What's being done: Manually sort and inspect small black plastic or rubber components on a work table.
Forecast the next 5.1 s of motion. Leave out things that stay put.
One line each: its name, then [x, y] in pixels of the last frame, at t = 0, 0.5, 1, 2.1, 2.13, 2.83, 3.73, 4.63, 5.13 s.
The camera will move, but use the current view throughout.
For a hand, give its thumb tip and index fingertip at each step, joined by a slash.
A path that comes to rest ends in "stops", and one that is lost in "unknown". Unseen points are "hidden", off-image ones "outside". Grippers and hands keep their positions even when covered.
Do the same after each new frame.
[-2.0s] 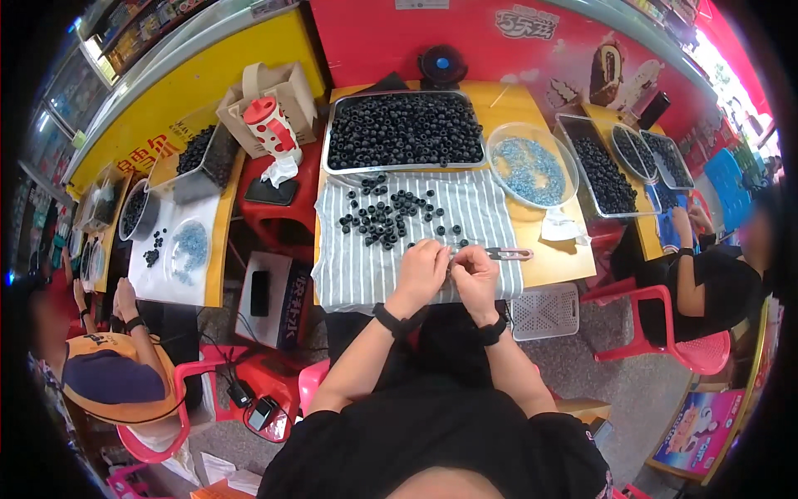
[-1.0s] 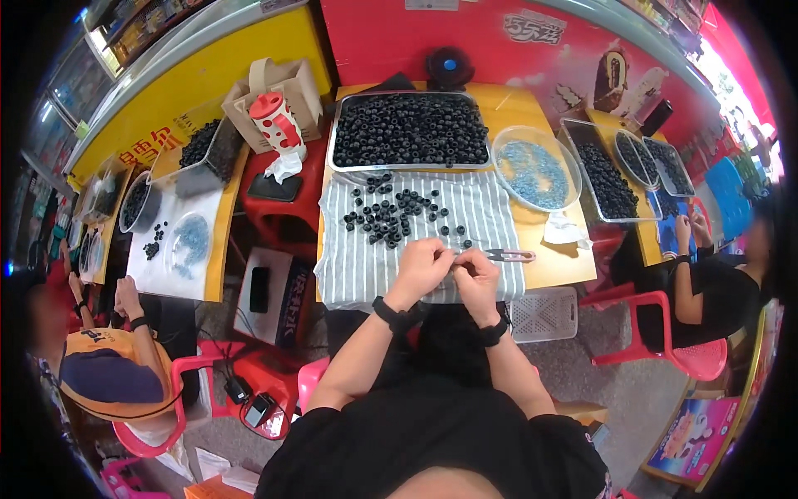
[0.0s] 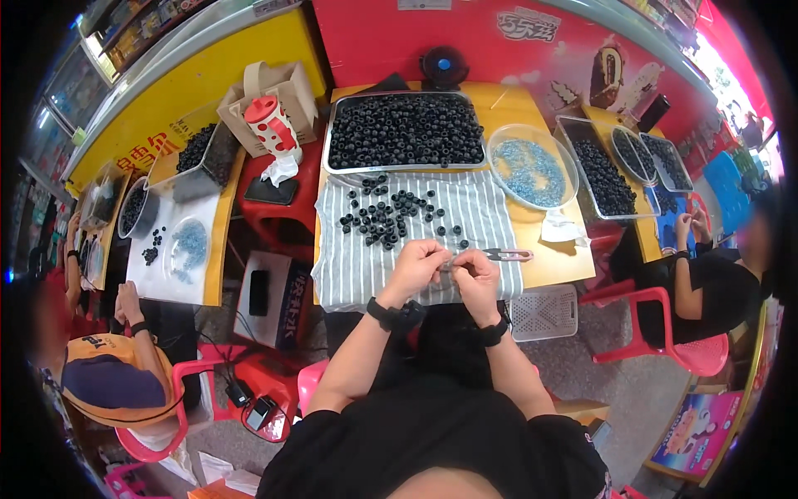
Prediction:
small black ring bead: [449, 266] hidden hidden [406, 256] [407, 255] [411, 274] [413, 269] stops
thin needle with thread: [450, 261] [448, 264] [420, 274] [425, 263] [426, 262] hidden hidden hidden hidden
left hand: [449, 251]/[450, 261] [449, 248]/[440, 266] [416, 231]/[418, 241] [402, 261]/[405, 250] [403, 262]/[405, 250] [405, 278]/[410, 268] [408, 271]/[415, 264] [400, 272]/[407, 263] [401, 270]/[408, 261]
right hand: [456, 267]/[457, 266] [455, 268]/[455, 268] [455, 266]/[453, 263] [438, 277]/[437, 276] [439, 275]/[438, 273] [414, 278]/[416, 278] [464, 235]/[469, 230] [454, 231]/[457, 226] [459, 232]/[457, 228]

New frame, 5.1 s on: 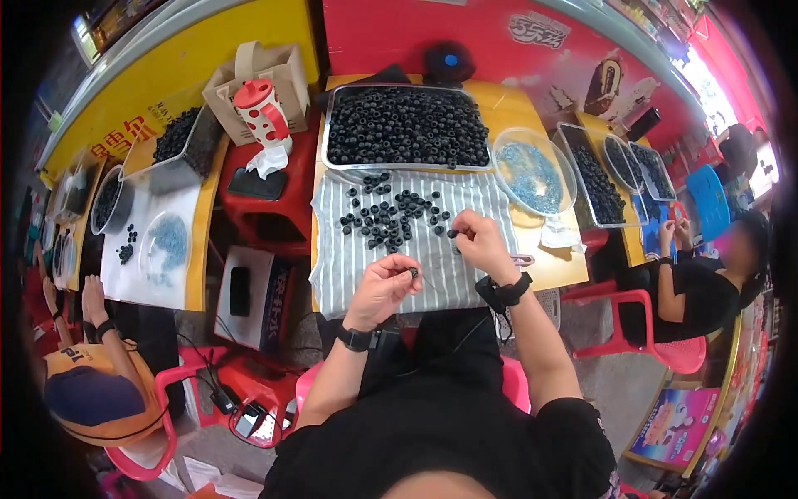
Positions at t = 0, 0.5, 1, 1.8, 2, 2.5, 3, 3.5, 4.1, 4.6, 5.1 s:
right hand: [463, 235]/[460, 230] [454, 243]/[453, 238] [452, 237]/[452, 235] [465, 270]/[463, 266] [469, 278]/[468, 269] [454, 280]/[456, 274] [428, 278]/[429, 276] [424, 294]/[418, 277] [486, 257]/[488, 247] [502, 254]/[503, 244] [435, 272]/[438, 269]

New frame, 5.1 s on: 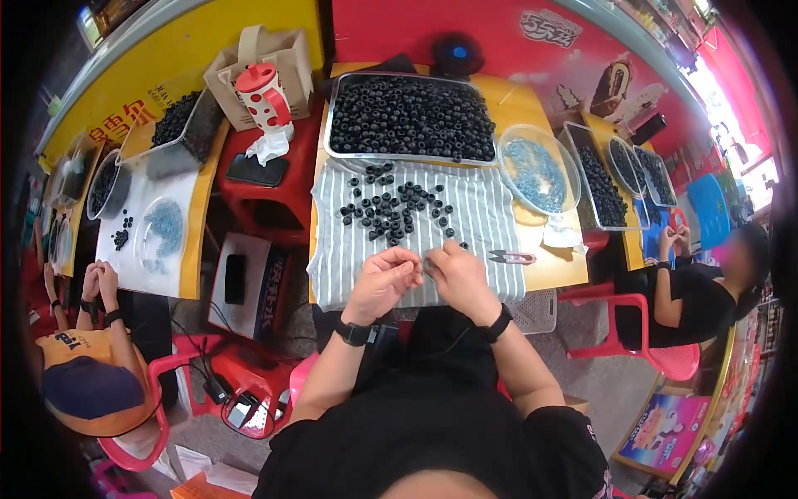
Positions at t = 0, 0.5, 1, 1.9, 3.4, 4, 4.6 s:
small black ring bead: [464, 246] [463, 246] [416, 271] stops
thin needle with thread: hidden hidden hidden hidden [443, 192] [425, 207] [430, 198]
right hand: [435, 267]/[438, 264] [468, 252]/[470, 244] [422, 277]/[420, 261] [426, 280]/[428, 278] [451, 192]/[447, 191] [436, 205]/[434, 206] [443, 200]/[438, 201]

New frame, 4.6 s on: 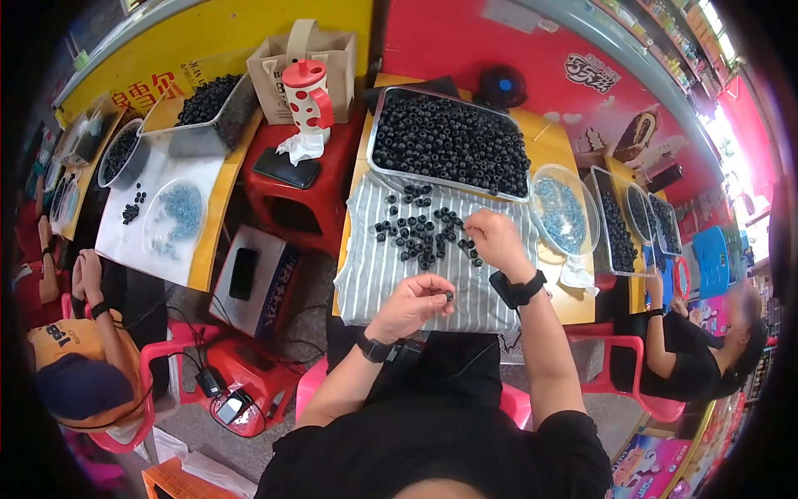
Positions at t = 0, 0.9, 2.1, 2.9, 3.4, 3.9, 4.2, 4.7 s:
thin needle with thread: [463, 226] [485, 219] [482, 298] hidden hidden hidden hidden hidden
right hand: [475, 230]/[470, 230] [489, 225]/[486, 219] [489, 296]/[493, 295] [444, 303]/[453, 303] [443, 304]/[452, 300] [451, 304]/[453, 300] stops

